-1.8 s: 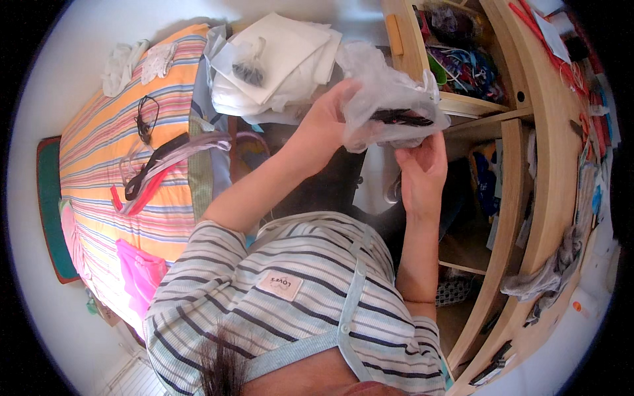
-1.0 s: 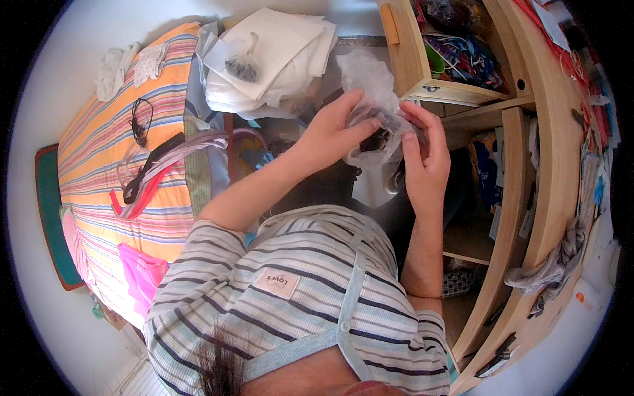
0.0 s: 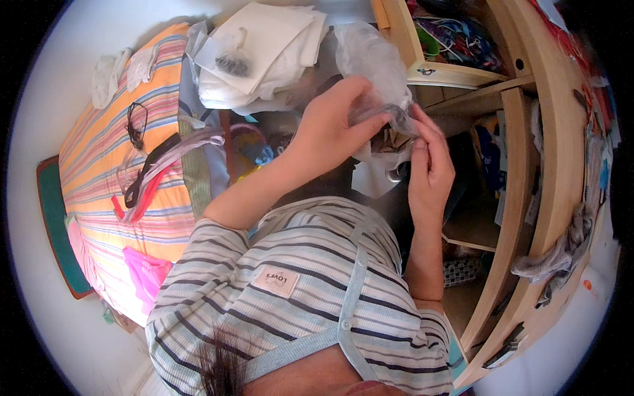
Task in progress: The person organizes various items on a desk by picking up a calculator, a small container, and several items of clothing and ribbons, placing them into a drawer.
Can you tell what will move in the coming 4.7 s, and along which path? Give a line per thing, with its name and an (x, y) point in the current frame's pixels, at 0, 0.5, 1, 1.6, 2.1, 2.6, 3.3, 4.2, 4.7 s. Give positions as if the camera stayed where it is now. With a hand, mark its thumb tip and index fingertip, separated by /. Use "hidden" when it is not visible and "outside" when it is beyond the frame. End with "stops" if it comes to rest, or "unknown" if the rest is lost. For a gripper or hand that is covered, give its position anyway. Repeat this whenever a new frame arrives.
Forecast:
clear plastic bag with red and white box: (372, 59) (389, 74) (394, 84) outside (470, 14) (472, 26) (484, 114) (487, 135) (483, 129)
small clear plastic bag with dark items: (388, 134) (386, 162) (390, 162) (452, 186) (458, 170) (456, 163) (445, 162) (439, 172) (438, 172)
left hand: (381, 116)/(369, 98) (389, 131)/(380, 111) (390, 120)/(387, 105) outside outside (446, 13)/(451, 14) (474, 114)/(484, 99) (486, 131)/(486, 105) (480, 127)/(483, 102)
right hand: (422, 139)/(417, 116) (419, 153)/(420, 128) (401, 152)/(409, 127) (475, 193)/(480, 192) (478, 175)/(482, 173) (480, 167)/(483, 164) (483, 154)/(484, 147) (477, 173)/(481, 162) (473, 174)/(476, 165)

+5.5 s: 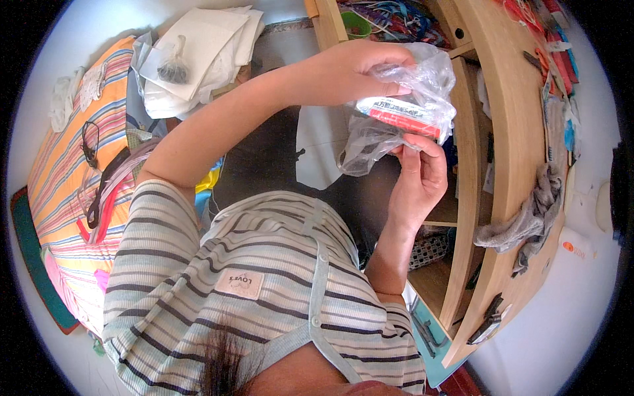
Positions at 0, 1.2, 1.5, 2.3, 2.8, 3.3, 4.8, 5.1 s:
clear plastic bag with red and white box: (408, 93) outside outside outside outside outside stops
small clear plastic bag with dark items: (369, 147) outside (384, 8) hidden hidden hidden hidden hidden
knotted plastic bag of dark small parts: (174, 67) (174, 67) (174, 67) (174, 67) (174, 67) (169, 73) (301, 58) (306, 58)
left hand: (399, 90)/(405, 71) outside (361, 7)/(365, 5) (357, 3)/outside outside (177, 73)/(170, 60) (284, 62)/(291, 45) (289, 61)/(296, 44)
right hand: (409, 143)/(409, 134) outside (385, 3)/outside (399, 9)/(393, 3) (386, 16)/(377, 6) (369, 101)/(367, 89) (318, 92)/(334, 75) (327, 96)/(339, 80)

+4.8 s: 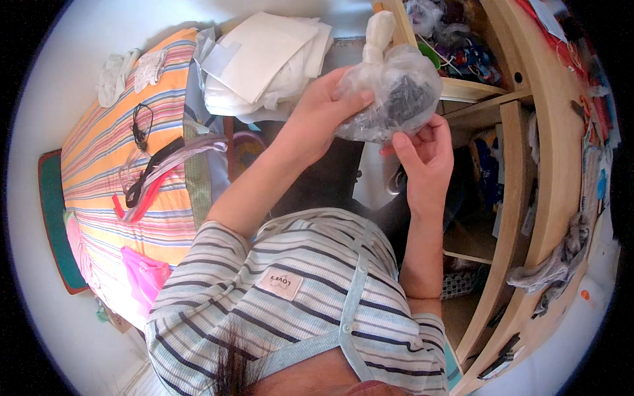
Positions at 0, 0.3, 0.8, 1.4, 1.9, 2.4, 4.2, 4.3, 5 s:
knotted plastic bag of dark small parts: (391, 91) (395, 92) (414, 102) (432, 105) (461, 123) (472, 157) (444, 132) (444, 129) (450, 38)
left hand: (373, 91)/(376, 73) (378, 91)/(381, 74) (401, 118)/(390, 77) (421, 126)/(422, 98) (420, 126)/(436, 104) (438, 162)/(438, 123) (404, 125)/(409, 121) (406, 127)/(410, 124) (366, 101)/(371, 100)
right hand: (400, 125)/(413, 110) (406, 129)/(418, 116) (436, 126)/(439, 109) (458, 129)/(447, 129) (462, 138)/(474, 117) (488, 159)/(476, 131) (439, 155)/(467, 120) (431, 156)/(460, 119) (440, 39)/(457, 37)

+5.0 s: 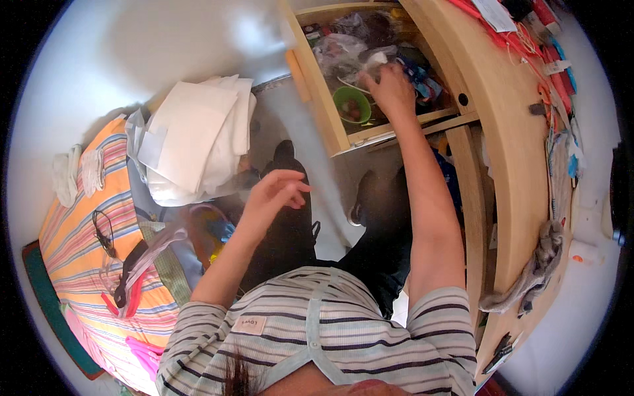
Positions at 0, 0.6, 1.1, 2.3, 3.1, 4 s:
coiled black cable: (104, 234) (104, 234) (104, 234) (95, 215) (63, 182) (398, 61)
left hand: (295, 183)/(301, 175) (226, 176)/(227, 167) (142, 273)/(113, 261) (103, 221)/(98, 220) (51, 189)/(54, 189) (396, 70)/(392, 67)
right hand: (367, 70)/(386, 59) (359, 63)/(357, 57) (395, 171)/(400, 151) (351, 225)/(347, 211) (369, 230)/(363, 219) (386, 236)/(385, 227)

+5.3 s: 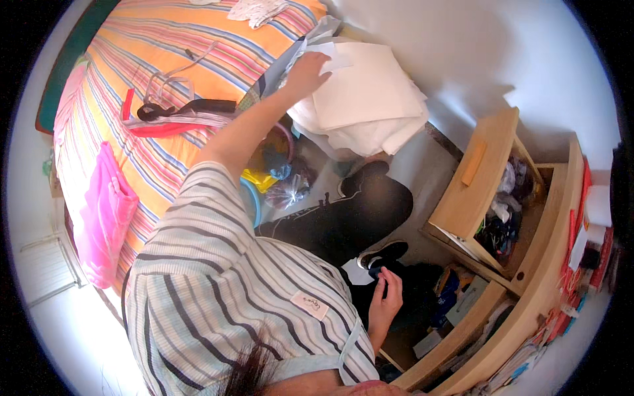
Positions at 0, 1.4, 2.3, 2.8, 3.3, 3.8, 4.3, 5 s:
small white paper sheet: (332, 56) (399, 247) (516, 223) hidden hidden hidden hidden hidden
bundle of pale pink zippers: (188, 119) (188, 119) (188, 119) (188, 119) (197, 120) (196, 127) (192, 118) (195, 130)
red zipper: (154, 130) (154, 130) (154, 130) (154, 130) (154, 130) (134, 128) (134, 124) (201, 116)
black zipper: (188, 107) (188, 107) (188, 107) (188, 107) (199, 106) (197, 111) (210, 107) (199, 103)
left hand: (329, 70)/(330, 59) (381, 198)/(398, 197) (376, 227)/(394, 224) (298, 139)/(307, 122) (184, 120)/(181, 107) (175, 124)/(173, 105) (168, 109)/(171, 94) (186, 118)/(185, 83)
right hand: (384, 277)/(385, 267) (403, 251)/(408, 247) (502, 224)/(516, 215) (486, 249)/(497, 243) (432, 271)/(441, 263) (416, 274)/(424, 261) (410, 274)/(416, 261) (375, 246)/(376, 231)

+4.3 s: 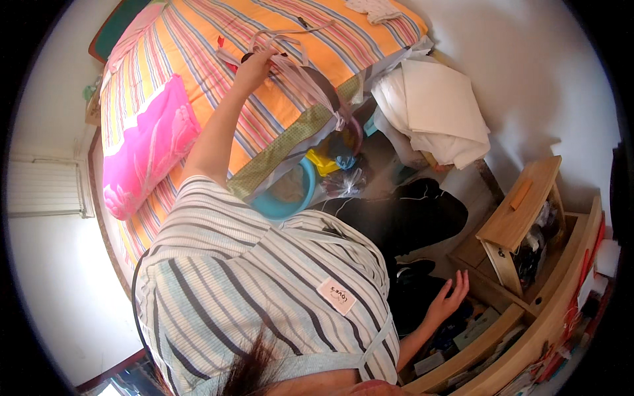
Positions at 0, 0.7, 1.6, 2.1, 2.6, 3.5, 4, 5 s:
bundle of pale pink zippers: (297, 77) (298, 90) (320, 81) (501, 173) (466, 294) (443, 378) (444, 372) (445, 350)
red zipper: (230, 61) (303, 79) (239, 54) (467, 191) (457, 266) (437, 228) (481, 228) (469, 353)
black zipper: (312, 75) (303, 68) (327, 55) (516, 217) (469, 329) (455, 239) (504, 231) (515, 279)
left hand: (266, 63)/(274, 50) (281, 77)/(294, 45) (305, 34)/(317, 27) (539, 181)/(550, 179) (482, 285)/(491, 278) (455, 227)/(467, 224) (505, 221)/(501, 231) (517, 287)/(523, 284)
right hand: (453, 277)/(459, 267) (438, 241)/(442, 228) (416, 248)/(420, 235) (466, 213)/(507, 202) (475, 345)/(490, 335) outside outside/(498, 395) (491, 380)/(499, 369)

